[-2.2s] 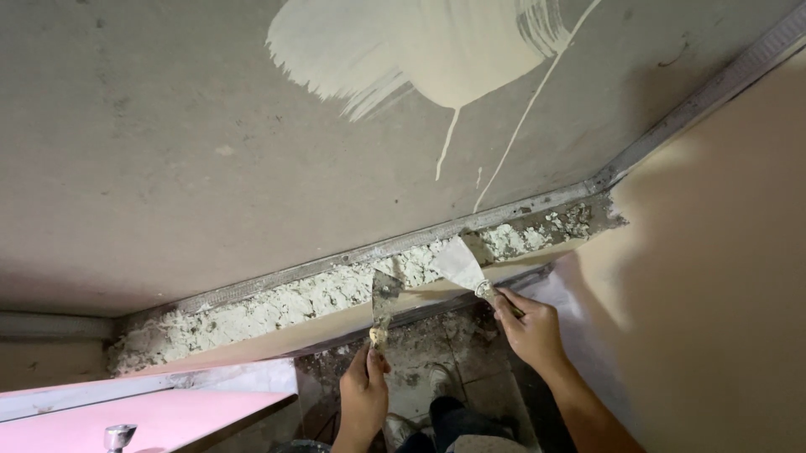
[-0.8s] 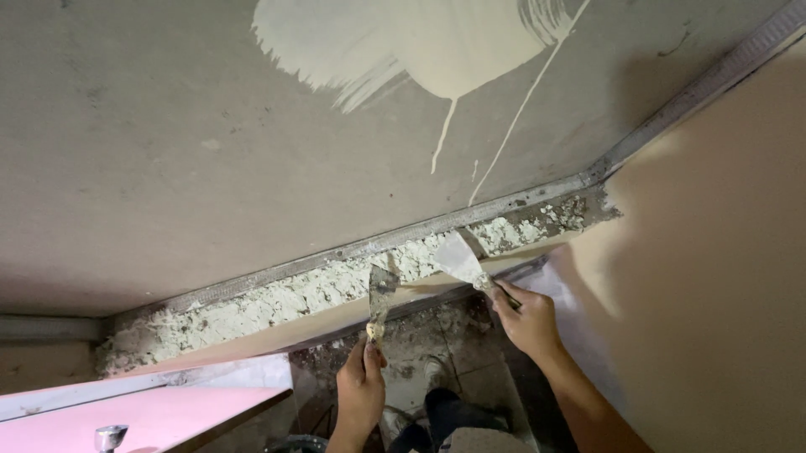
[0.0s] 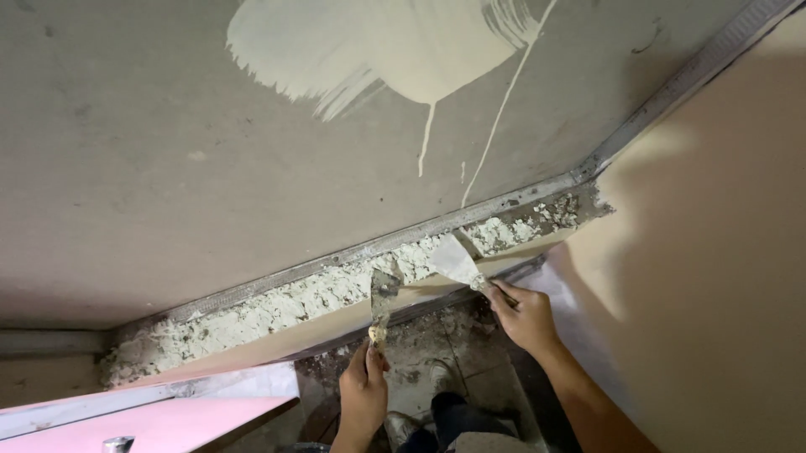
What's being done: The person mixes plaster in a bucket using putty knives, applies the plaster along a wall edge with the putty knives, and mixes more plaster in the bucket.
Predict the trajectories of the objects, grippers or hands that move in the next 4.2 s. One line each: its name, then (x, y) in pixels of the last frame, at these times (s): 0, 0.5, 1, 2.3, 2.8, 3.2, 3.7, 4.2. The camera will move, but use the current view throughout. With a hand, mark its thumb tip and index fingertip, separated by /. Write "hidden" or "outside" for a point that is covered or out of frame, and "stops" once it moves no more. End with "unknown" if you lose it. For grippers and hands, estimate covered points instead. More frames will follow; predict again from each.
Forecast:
putty knife with yellow and black handle: (471, 277) (480, 280) (487, 277) (455, 285) stops
left hand: (372, 350)/(376, 344) (372, 352)/(375, 344) (370, 354)/(374, 348) (368, 361)/(374, 358) (367, 360)/(376, 359) (368, 359)/(378, 362) (367, 363)/(372, 358) (366, 361)/(371, 357)
right hand: (492, 294)/(492, 281) (504, 299)/(502, 287) (511, 296)/(511, 282) (478, 304)/(476, 291) stops

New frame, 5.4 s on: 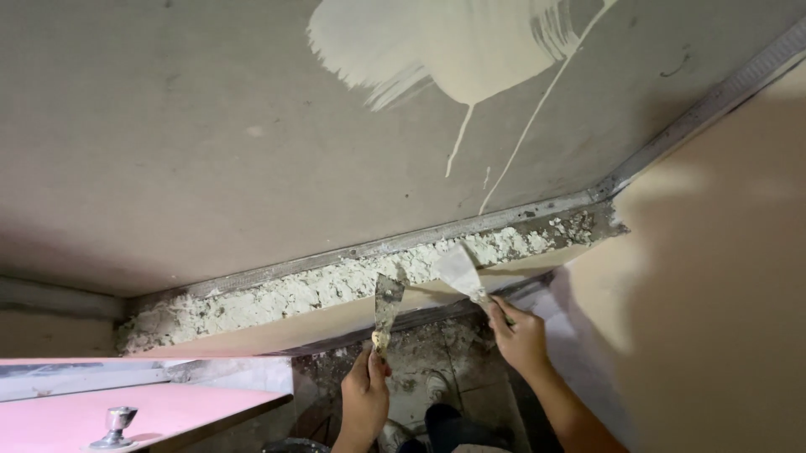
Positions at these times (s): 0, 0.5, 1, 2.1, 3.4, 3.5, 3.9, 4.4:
plaster-crusted putty knife with red and black handle: (384, 317) (385, 320) (422, 308) (401, 316) (424, 316) (432, 315) (425, 304) (432, 304)
putty knife with yellow and black handle: (472, 288) (484, 292) (458, 281) (486, 286) (486, 286) (480, 287) (467, 308) (472, 296)
left hand: (375, 355)/(381, 356) (376, 357)/(384, 358) (418, 346)/(416, 337) (397, 349)/(403, 363) (417, 351)/(422, 359) (425, 349)/(429, 352) (421, 334)/(430, 343) (431, 339)/(438, 339)
right hand: (492, 309)/(491, 298) (504, 315)/(504, 302) (476, 314)/(478, 300) (508, 322)/(496, 298) (503, 319)/(501, 303) (497, 323)/(496, 301) (490, 350)/(487, 323) (487, 320)/(475, 327)

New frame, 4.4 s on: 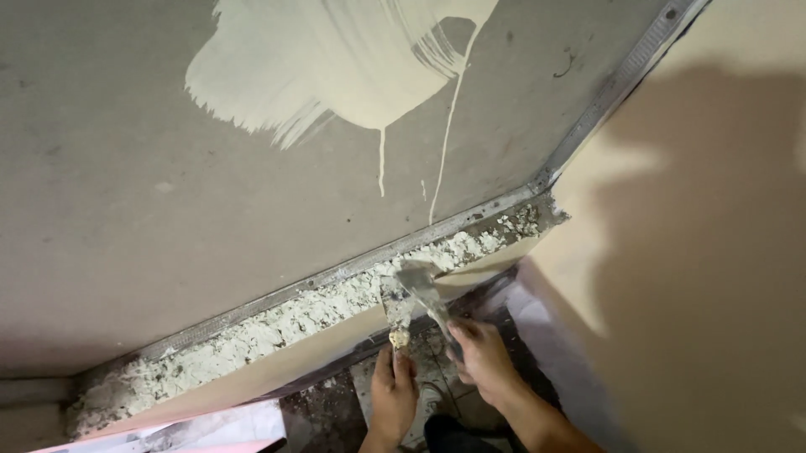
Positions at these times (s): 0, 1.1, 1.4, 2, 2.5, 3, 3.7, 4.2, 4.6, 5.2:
plaster-crusted putty knife with red and black handle: (398, 320) (387, 312) (386, 322) (384, 321) (383, 326) (380, 328) (392, 333) (381, 329) (373, 311) (385, 342)
putty knife with yellow and black handle: (433, 305) (462, 315) (451, 317) (444, 291) (433, 288) (438, 292) (422, 305) (426, 314) (449, 339) (437, 290)
left hand: (402, 354)/(410, 353) (364, 347)/(365, 327) (360, 363)/(361, 339) (356, 363)/(357, 335) (355, 362)/(357, 345) (353, 361)/(356, 344) (368, 378)/(371, 358) (366, 372)/(363, 345) (367, 344)/(367, 336) (383, 378)/(377, 366)
right hand: (451, 326)/(442, 334) (496, 328)/(483, 332) (480, 325)/(469, 337) (474, 295)/(473, 309) (454, 312)/(448, 299) (456, 317)/(456, 301) (445, 336)/(440, 302) (450, 331)/(442, 337) (468, 375)/(465, 341) (451, 326)/(458, 302)

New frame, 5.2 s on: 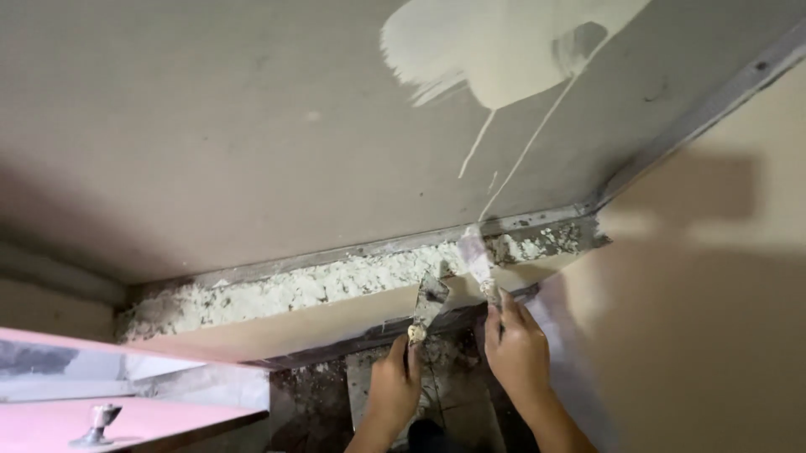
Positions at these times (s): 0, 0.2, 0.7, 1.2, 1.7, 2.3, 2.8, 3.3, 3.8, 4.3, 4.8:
plaster-crusted putty knife with red and black handle: (423, 316) (432, 317) (394, 346) (342, 390) outside outside outside outside outside outside outside
putty knife with yellow and black handle: (484, 277) (472, 294) (465, 312) (421, 324) (341, 377) outside outside outside outside stops
left hand: (416, 348)/(410, 337) (423, 351)/(414, 341) (395, 385)/(388, 378) (359, 427)/(353, 410) outside outside outside outside outside outside outside
right hand: (491, 311)/(501, 291) (484, 314)/(487, 302) (474, 339)/(468, 353) (431, 355)/(423, 349) (366, 387)/(358, 391) outside outside outside outside outside outside

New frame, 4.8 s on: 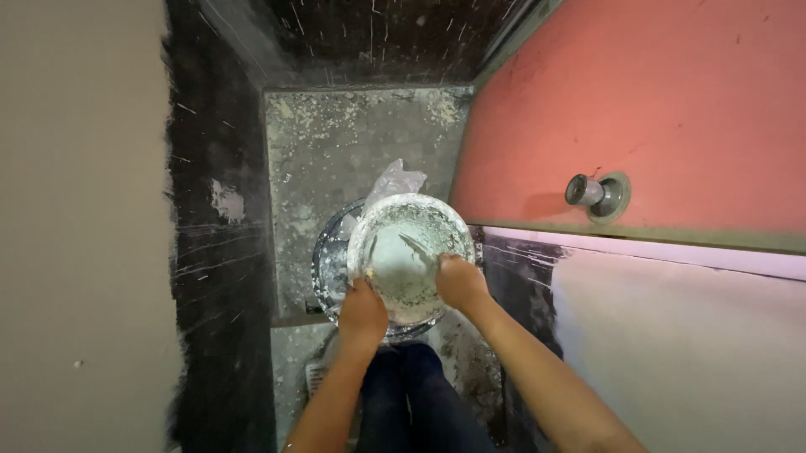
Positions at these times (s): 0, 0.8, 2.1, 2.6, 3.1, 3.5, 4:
putty knife with yellow and black handle: (426, 253) (411, 248) (418, 268) (422, 273) (409, 270) (397, 298) (403, 299)
white plaster bucket: (411, 260) (409, 253) (410, 266) (409, 272) (404, 278) stops
left hand: (373, 292)/(363, 284) (371, 289)/(365, 280) (363, 289)/(361, 279) (364, 291)/(359, 280) (356, 294)/(352, 285) (354, 289)/(350, 283) (350, 287)/(347, 280)
right hand: (442, 270)/(444, 268) (425, 273)/(422, 250) (420, 290)/(418, 285) (426, 293)/(429, 283) (422, 290)/(422, 283) (406, 318)/(416, 309) (421, 311)/(421, 309)

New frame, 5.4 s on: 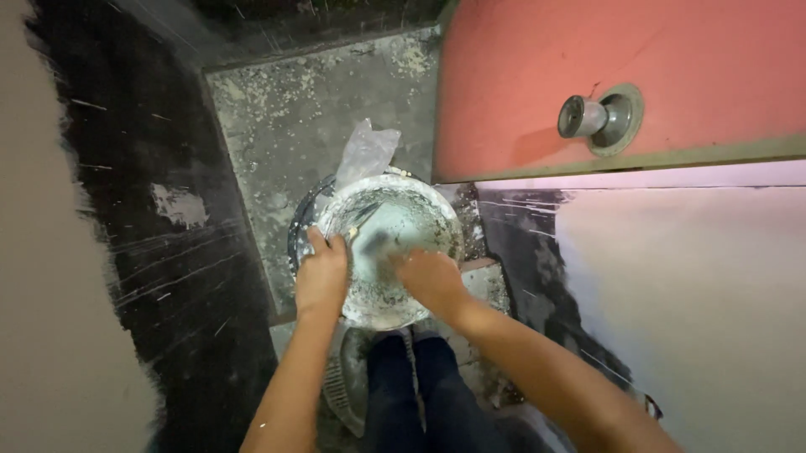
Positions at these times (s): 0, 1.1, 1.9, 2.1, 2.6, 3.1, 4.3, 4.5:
putty knife with yellow and black handle: (382, 248) (377, 243) (377, 264) (391, 274) (380, 274) (376, 269) (381, 254) (371, 250)
left hand: (329, 260)/(329, 242) (331, 253)/(329, 250) (335, 261)/(332, 254) (335, 262)/(330, 251) (326, 259)/(326, 258) stops
right hand: (407, 272)/(402, 261) (393, 256)/(395, 249) (391, 286)/(390, 280) (413, 287)/(399, 279) (401, 287)/(404, 289) (395, 286)/(400, 284) (402, 265)/(411, 258) (393, 263)/(401, 257)

